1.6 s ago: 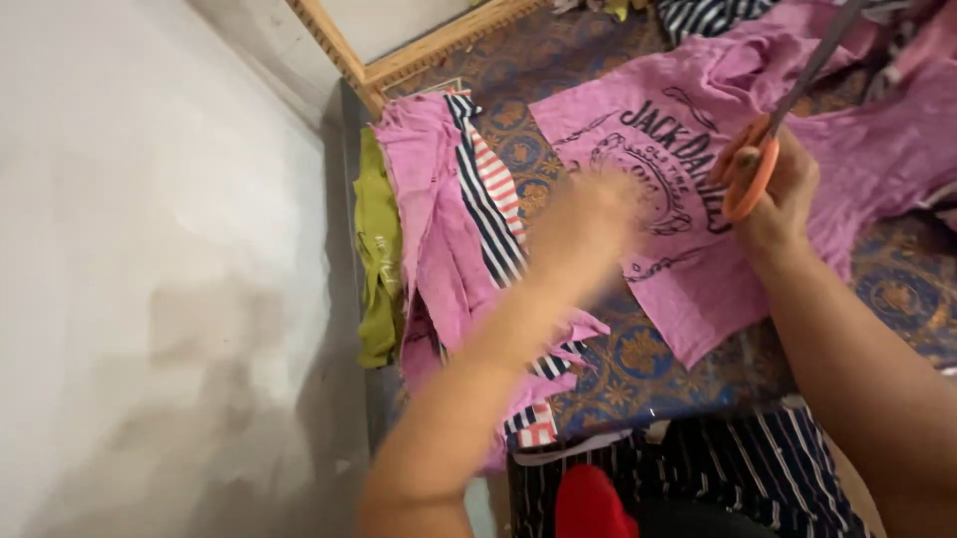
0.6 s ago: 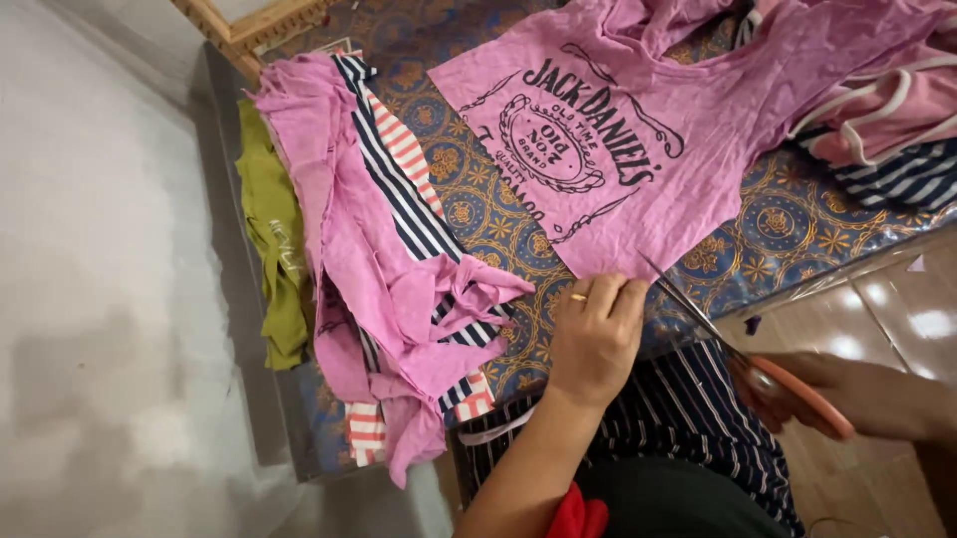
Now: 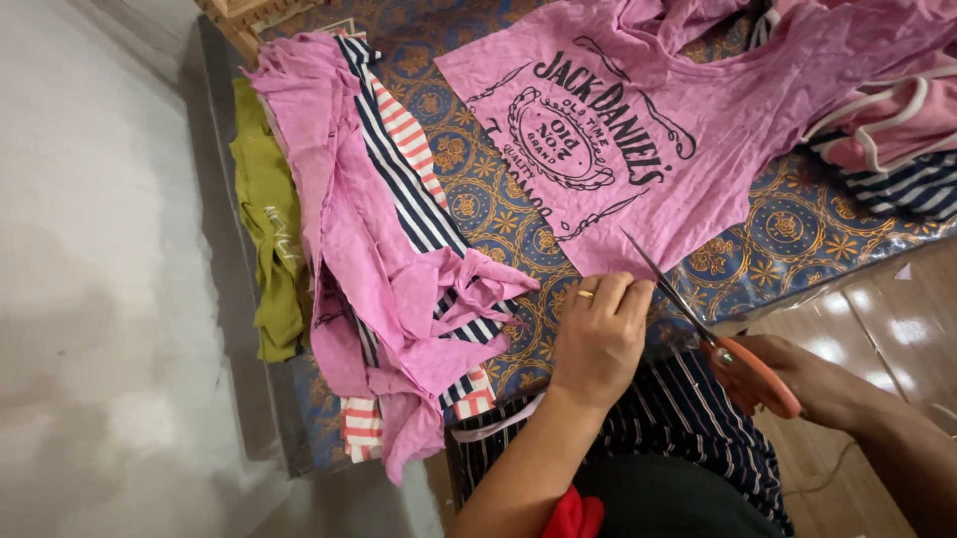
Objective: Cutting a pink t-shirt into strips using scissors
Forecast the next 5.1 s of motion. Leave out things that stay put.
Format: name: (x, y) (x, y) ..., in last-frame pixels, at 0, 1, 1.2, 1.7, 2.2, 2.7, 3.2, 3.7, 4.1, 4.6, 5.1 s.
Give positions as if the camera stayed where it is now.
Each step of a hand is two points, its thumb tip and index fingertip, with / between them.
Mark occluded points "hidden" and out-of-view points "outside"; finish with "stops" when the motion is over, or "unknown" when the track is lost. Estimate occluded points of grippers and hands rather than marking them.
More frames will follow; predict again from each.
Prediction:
orange-handled scissors: (715, 347) (717, 337) (711, 339) (694, 303) (686, 288) (679, 281) (688, 284) (653, 238) (657, 229) (652, 228) (646, 218)
left hand: (639, 297)/(646, 285) (638, 300)/(649, 283) (637, 299)/(646, 281) (640, 307)/(649, 285) (638, 306)/(644, 284) (636, 299)/(645, 281) (622, 291)/(625, 273) (635, 294)/(639, 273) (641, 294)/(643, 257) (644, 302)/(644, 275) (652, 304)/(645, 286)
right hand: (727, 360)/(726, 388) (726, 362)/(705, 363) (724, 354)/(707, 356) (711, 323)/(713, 351) (698, 301)/(703, 338) (690, 294)/(695, 329) (701, 289)/(722, 344) (668, 257)/(692, 307) (671, 229)/(689, 296) (670, 246)/(681, 282) (660, 242)/(667, 269)

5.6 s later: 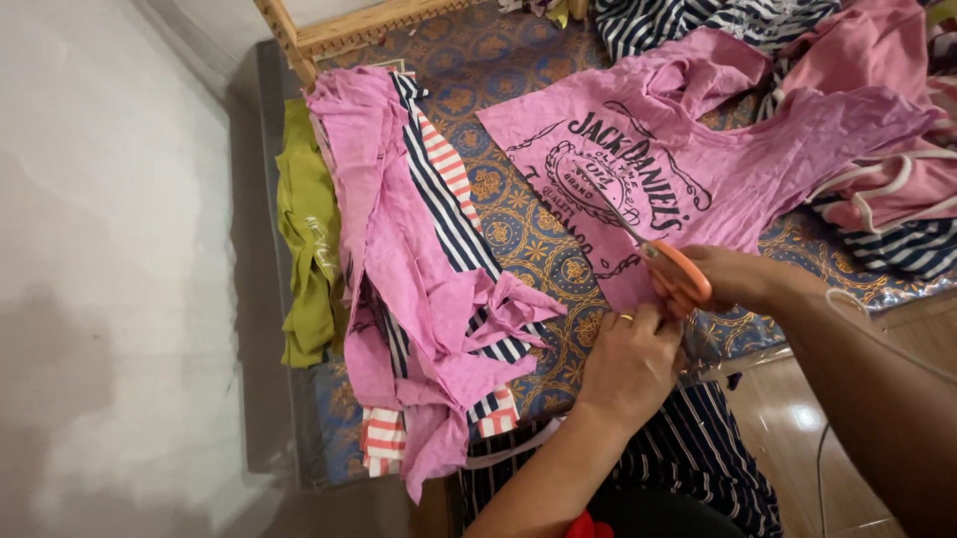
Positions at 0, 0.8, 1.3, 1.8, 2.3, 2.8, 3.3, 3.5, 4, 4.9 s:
orange-handled scissors: (649, 250) (618, 232) (613, 215) (644, 243) (614, 215) (598, 204) (586, 188) (588, 188) (577, 178) (568, 162)
pink printed t-shirt: (665, 167) (665, 162) (666, 163) (664, 161) (669, 163) (664, 160) (664, 158) (663, 157) (665, 153) (660, 146)
left hand: (675, 345)/(670, 331) (679, 344)/(686, 333) (682, 346)/(689, 335) (682, 359)/(684, 344) (689, 367)/(685, 355) (685, 359)/(679, 354) (697, 358)/(683, 352) (693, 355)/(682, 346) (690, 352)/(686, 330) (694, 357)/(686, 350)
right hand: (665, 285)/(664, 297) (632, 241)/(625, 259) (624, 235)/(624, 249) (653, 264)/(667, 294) (619, 209)/(651, 271) (602, 203)/(625, 255) (594, 188)/(611, 234) (592, 191)/(612, 237) (577, 176)/(595, 231) (571, 159)/(587, 207)

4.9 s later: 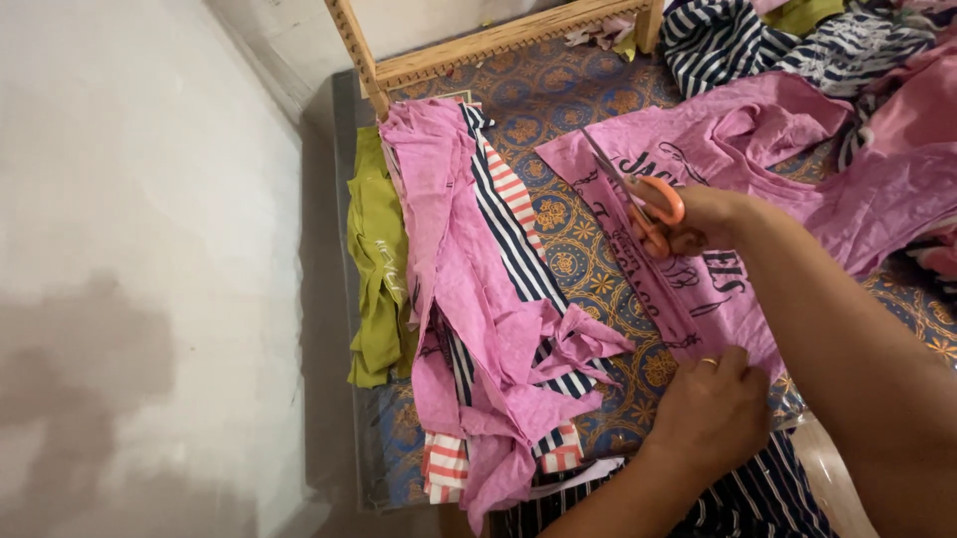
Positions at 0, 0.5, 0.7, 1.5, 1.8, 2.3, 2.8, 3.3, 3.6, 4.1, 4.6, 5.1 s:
orange-handled scissors: (630, 187) (644, 195) (660, 205) (655, 226) (651, 237) (640, 209) (636, 208) (639, 198) (639, 199) (725, 145) (723, 153) (777, 159)
pink printed t-shirt: (725, 176) (719, 173) (719, 173) (708, 188) (707, 186) (710, 191) (711, 187) (710, 184) (707, 189) (744, 213) stops
pink fabric strip with black lettering: hidden hidden hidden hidden hidden hidden hidden hidden hidden (623, 216) (583, 213) (494, 255)
left hand: (758, 393)/(749, 386) (595, 201)/(570, 166) (536, 160)/(511, 163) (559, 150)/(564, 159) (555, 148)/(568, 164) (579, 153)/(590, 169) (583, 150)/(590, 159) (601, 145)/(611, 166) (597, 153)/(604, 167) (602, 136)/(600, 132) (569, 84)/(548, 70) (530, 151)/(531, 136)
right hand: (633, 184)/(646, 232) (653, 222)/(648, 221) (665, 203)/(669, 242) (659, 237)/(666, 274) (663, 254)/(671, 281) (642, 219)/(639, 253) (638, 225)/(635, 249) (640, 219)/(629, 227) (644, 207)/(647, 239) (687, 165)/(681, 168) (701, 184)/(702, 172) (745, 183)/(749, 156)

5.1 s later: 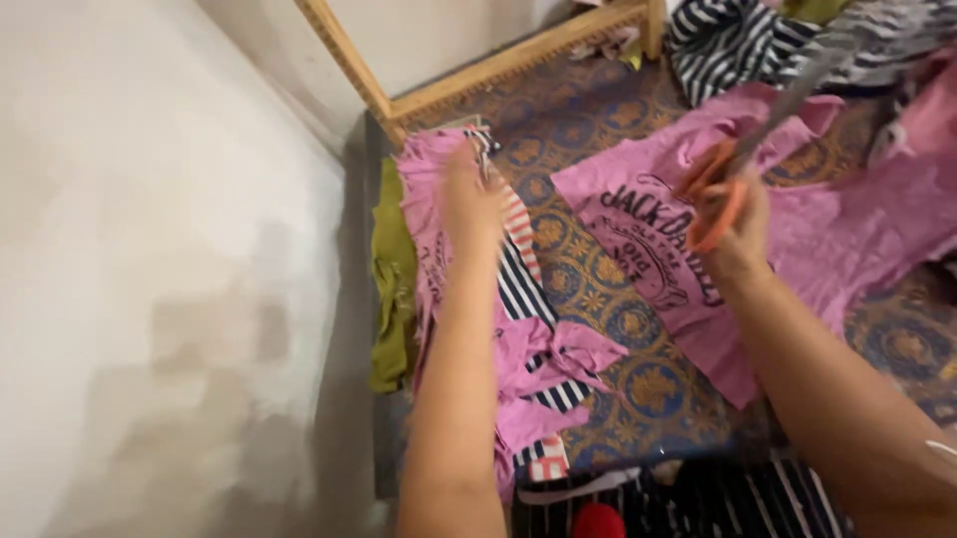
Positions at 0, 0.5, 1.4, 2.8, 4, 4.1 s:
orange-handled scissors: (737, 164) (880, 254) (787, 497) (719, 415) (715, 371) (715, 369)
pink printed t-shirt: (733, 224) (700, 231) (673, 214) (663, 224) stops
left hand: (497, 175)/(496, 162) (652, 182)/(613, 142) (660, 353)/(666, 339) (664, 378)/(673, 363) (666, 382)/(673, 372) (667, 383)/(672, 374)
right hand: (707, 190)/(710, 163) (878, 296)/(818, 303) (797, 514)/(792, 534) (726, 441)/(727, 466) (723, 382)/(722, 416) (725, 388)/(724, 412)

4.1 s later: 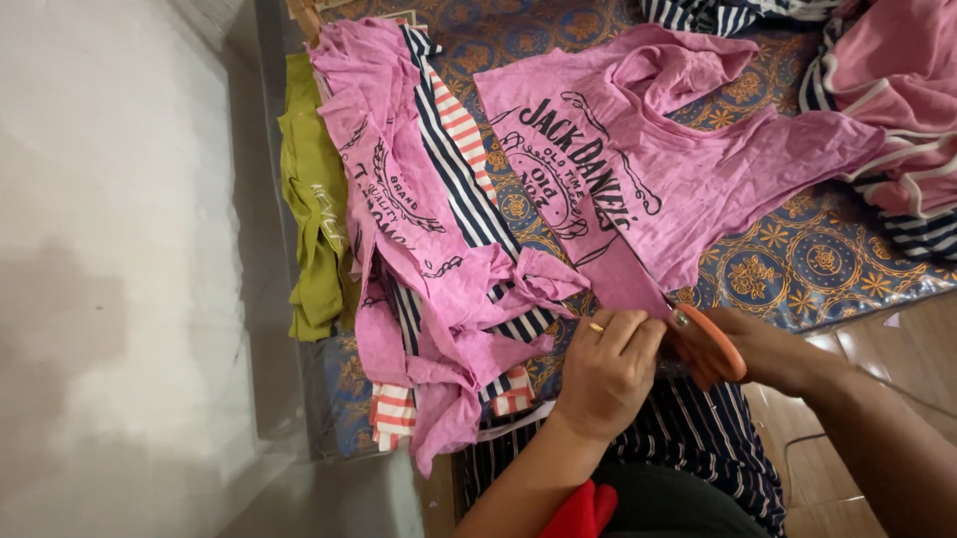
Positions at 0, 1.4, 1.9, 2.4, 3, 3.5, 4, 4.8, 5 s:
orange-handled scissors: (676, 315) (674, 279) (660, 265) (699, 309) (669, 255) (661, 258) (683, 249) (674, 265) (649, 244)
left hand: (654, 334)/(663, 324) (661, 338)/(668, 330) (664, 352)/(669, 339) (636, 334)/(639, 327) (682, 362)/(689, 349) (691, 358)/(694, 339) (553, 186)/(518, 189) (578, 206)/(557, 196) (582, 208)/(558, 192)
right hand: (686, 333)/(684, 356) (684, 287)/(677, 319) (674, 273)/(689, 324) (719, 312)/(704, 356) (685, 261)/(710, 316) (675, 271)/(679, 300) (698, 240)/(718, 306) (683, 263)/(689, 324) (664, 286)/(679, 294)

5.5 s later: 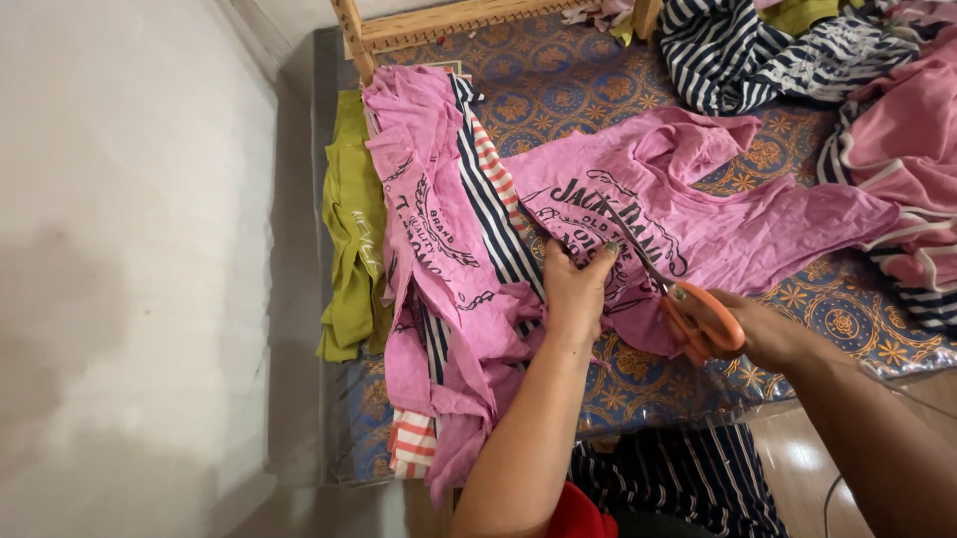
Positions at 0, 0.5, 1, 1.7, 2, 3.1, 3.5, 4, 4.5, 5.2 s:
orange-handled scissors: (668, 290) (667, 286) (671, 286) (662, 270) (668, 274) (683, 286) (720, 322) (691, 379) (730, 411) (746, 463)
pink printed t-shirt: (664, 212) (662, 213) (658, 213) (667, 215) (668, 216) (670, 229) (703, 260) (682, 292) (714, 303) (753, 303)
left hand: (612, 251)/(585, 232) (611, 253)/(586, 230) (607, 252)/(581, 231) (623, 260)/(591, 230) (623, 251)/(571, 239) (602, 240)/(563, 245) (625, 258)/(589, 219) (608, 353)/(561, 307) (616, 288)/(635, 272) (658, 307)/(651, 319)
right hand: (686, 296)/(668, 325) (674, 288)/(675, 343) (686, 298)/(674, 322) (670, 267)/(680, 315) (681, 278)/(677, 313) (705, 307)/(705, 328) (742, 324)/(738, 376) (721, 394)/(709, 424) (744, 442)/(737, 457) (753, 473)/(738, 505)

